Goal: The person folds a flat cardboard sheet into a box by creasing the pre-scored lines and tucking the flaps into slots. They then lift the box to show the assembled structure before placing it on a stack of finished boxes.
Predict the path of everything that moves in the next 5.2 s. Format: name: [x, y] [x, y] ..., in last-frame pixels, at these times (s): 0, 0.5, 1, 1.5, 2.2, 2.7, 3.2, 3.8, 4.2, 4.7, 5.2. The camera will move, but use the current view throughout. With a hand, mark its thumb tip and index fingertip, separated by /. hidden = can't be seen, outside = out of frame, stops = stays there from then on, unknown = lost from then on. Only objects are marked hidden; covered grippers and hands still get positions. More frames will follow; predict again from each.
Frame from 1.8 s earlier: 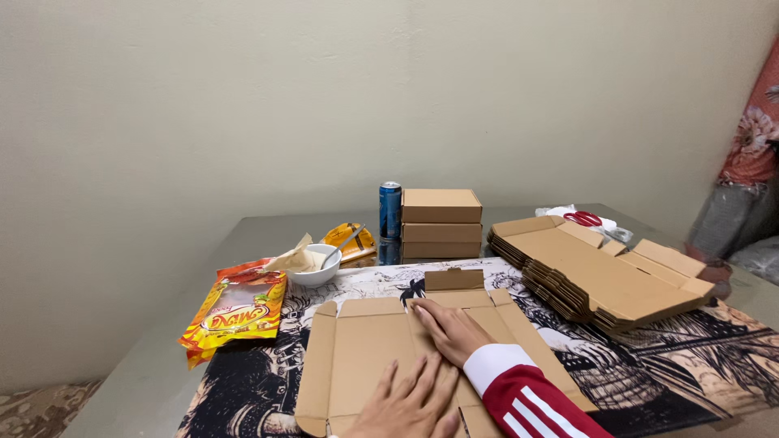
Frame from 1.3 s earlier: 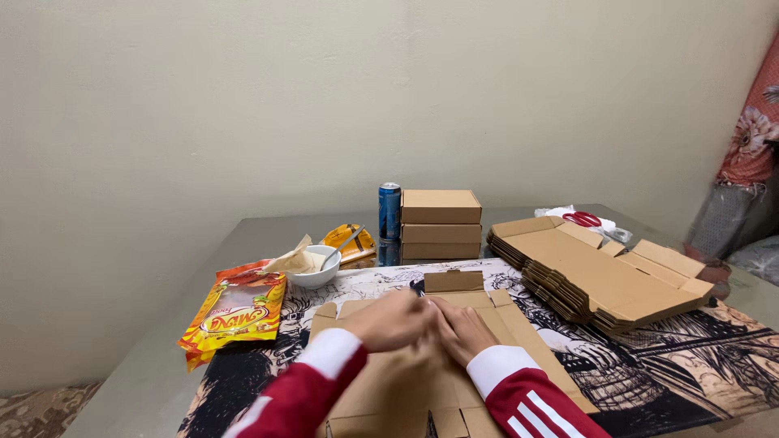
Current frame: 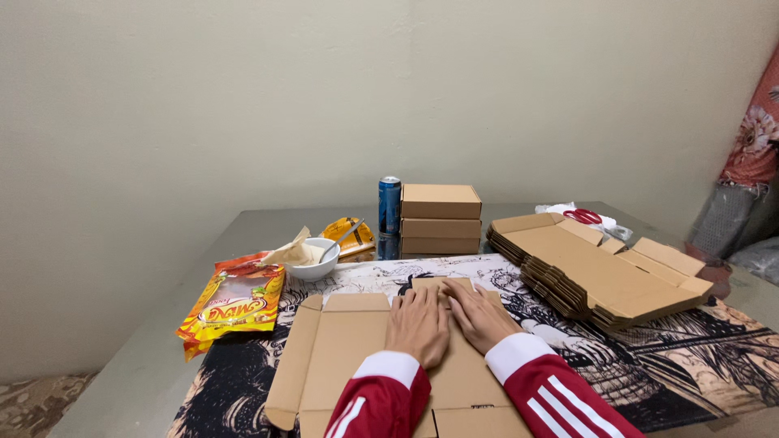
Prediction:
left hand: [445, 307]/[439, 294] [445, 311]/[435, 289] [444, 307]/[438, 290] [444, 309]/[440, 295] [442, 309]/[439, 298] [444, 317]/[436, 305] [440, 315]/[435, 320] [442, 313]/[438, 316] [440, 318]/[438, 306] [441, 318]/[441, 316] [437, 313]/[435, 319]
right hand: [450, 301]/[440, 280] [455, 301]/[450, 278] [458, 299]/[453, 283] [450, 302]/[445, 288] [465, 308]/[468, 297] [463, 304]/[459, 291] [464, 313]/[460, 295] [458, 314]/[453, 296] [454, 315]/[448, 301] [477, 309]/[481, 303] [474, 316]/[469, 301]

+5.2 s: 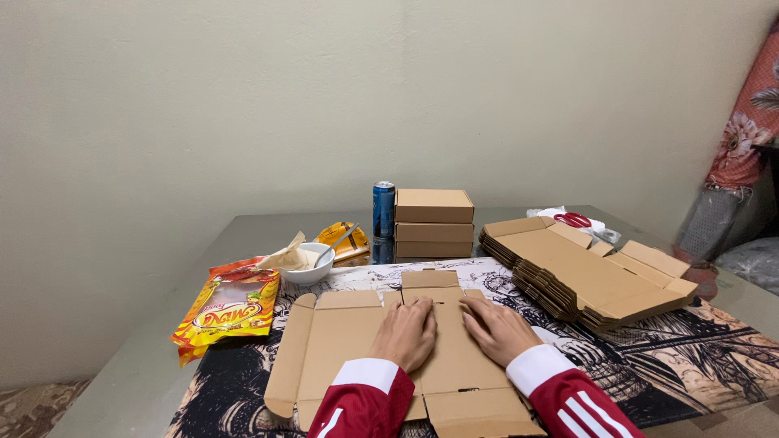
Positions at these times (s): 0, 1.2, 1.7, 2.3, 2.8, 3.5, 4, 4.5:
flat brown die-cut cardboard sheet: [400, 350] [403, 344] [405, 344] [416, 332] stops
left hand: [429, 314]/[427, 320] [442, 318]/[429, 297] [453, 344]/[430, 309] [457, 330]/[439, 305] [468, 358]/[434, 313] [476, 409]/[443, 313] [475, 406]/[441, 308] [474, 409]/[437, 308]
right hand: [465, 317]/[460, 302] [500, 364]/[484, 323] [510, 357]/[490, 326] [502, 355]/[493, 315] [487, 358]/[472, 323] [508, 381]/[490, 333] [463, 382]/[452, 337] [441, 359]/[442, 318]

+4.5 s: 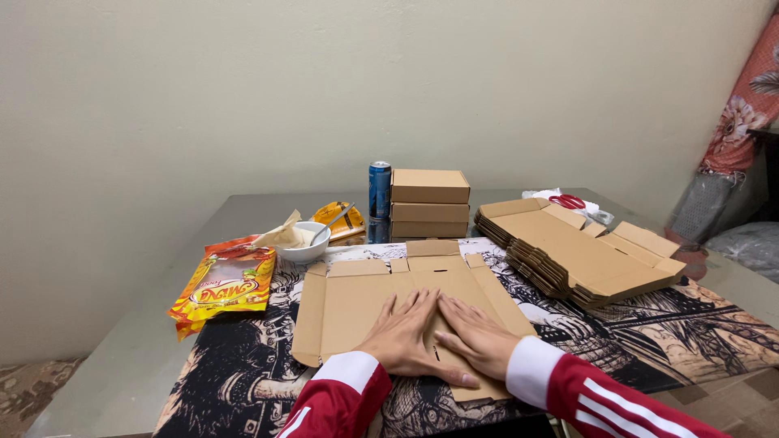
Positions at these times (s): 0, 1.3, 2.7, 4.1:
flat brown die-cut cardboard sheet: [415, 311] [415, 313] [421, 319] [414, 332]
left hand: [470, 383]/[435, 288] [401, 311]/[400, 288] [369, 330]/[350, 294] [429, 299]/[417, 279]
right hand: [437, 337]/[439, 298] [414, 347]/[413, 296] [406, 361]/[401, 297] [443, 289]/[440, 266]

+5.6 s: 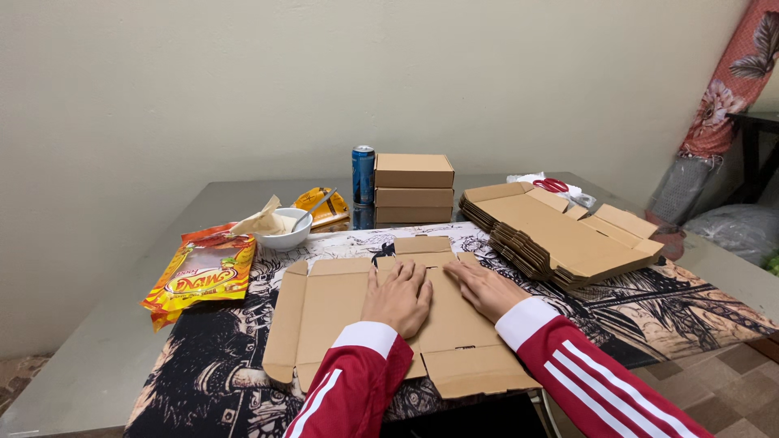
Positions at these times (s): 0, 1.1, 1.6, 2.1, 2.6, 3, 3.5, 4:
flat brown die-cut cardboard sheet: [399, 315] [398, 315] [399, 314] [399, 305] [405, 299] [404, 297] [397, 296] [405, 292]
left hand: [429, 283]/[424, 265] [425, 281]/[421, 264] [422, 279]/[420, 265] [482, 348]/[441, 285] [463, 317]/[440, 278] [347, 298]/[353, 278] [269, 334]/[299, 301] [289, 329]/[301, 289]
right hand: [460, 285]/[444, 266] [468, 297]/[455, 275] [492, 342]/[478, 284] [488, 317]/[474, 283] [485, 344]/[469, 299] [510, 312]/[485, 282] [512, 311]/[491, 303] [528, 304]/[510, 281]

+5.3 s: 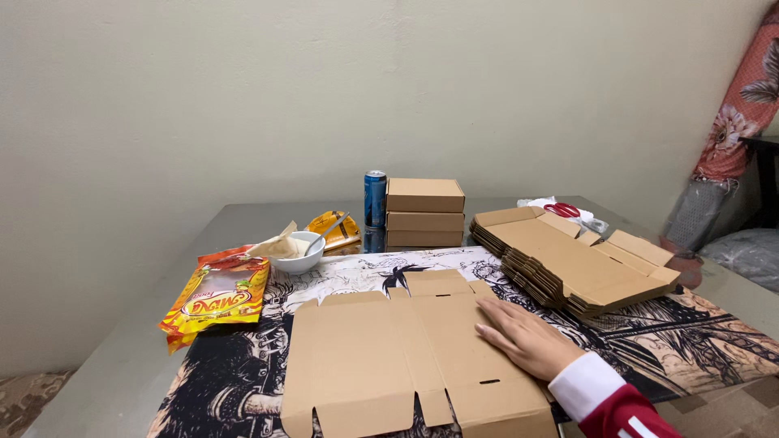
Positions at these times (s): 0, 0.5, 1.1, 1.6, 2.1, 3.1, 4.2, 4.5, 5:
left hand: [440, 326]/[445, 274] [614, 380]/[634, 341] [432, 306]/[417, 284] [435, 305]/[426, 287] [433, 305]/[429, 302] [443, 309]/[433, 289] [436, 305]/[430, 283] [436, 304]/[426, 279] [433, 305]/[428, 286]
right hand: [480, 333]/[476, 305] [464, 311]/[476, 307] [469, 291]/[467, 290] [475, 293]/[476, 284] [473, 292]/[473, 285] [449, 297]/[443, 281] [433, 291]/[428, 272] [438, 292]/[426, 268] [464, 293]/[471, 289]

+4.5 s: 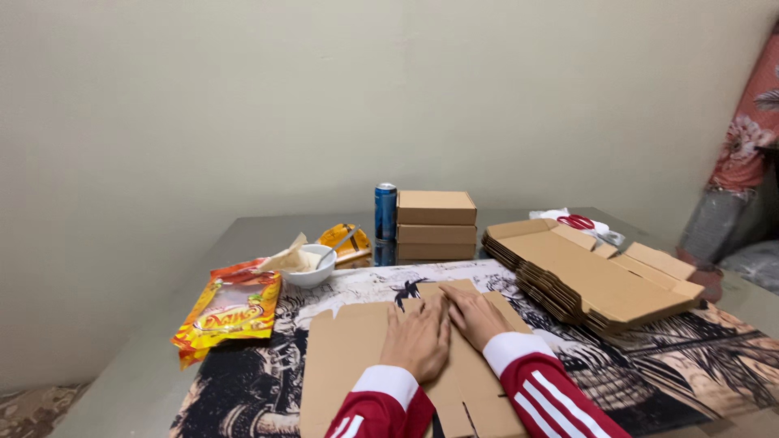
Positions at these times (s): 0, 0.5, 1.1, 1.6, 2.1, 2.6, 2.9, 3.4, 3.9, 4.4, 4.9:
left hand: [451, 320]/[439, 295] [448, 322]/[441, 302] [445, 321]/[440, 303] [445, 321]/[441, 303] [444, 322]/[441, 304] [432, 325]/[433, 321] [435, 322]/[434, 315] [369, 331]/[372, 310] [373, 328]/[371, 309] [371, 323]/[370, 308] [346, 297]/[347, 290]
right hand: [452, 308]/[439, 283] [478, 309]/[485, 305] [486, 317]/[484, 300] [461, 311]/[459, 307] [448, 312]/[446, 303] [441, 315]/[436, 302] [442, 315]/[434, 303] [444, 309]/[441, 303] [424, 315]/[412, 304] [387, 315]/[386, 306] [351, 329]/[347, 312]

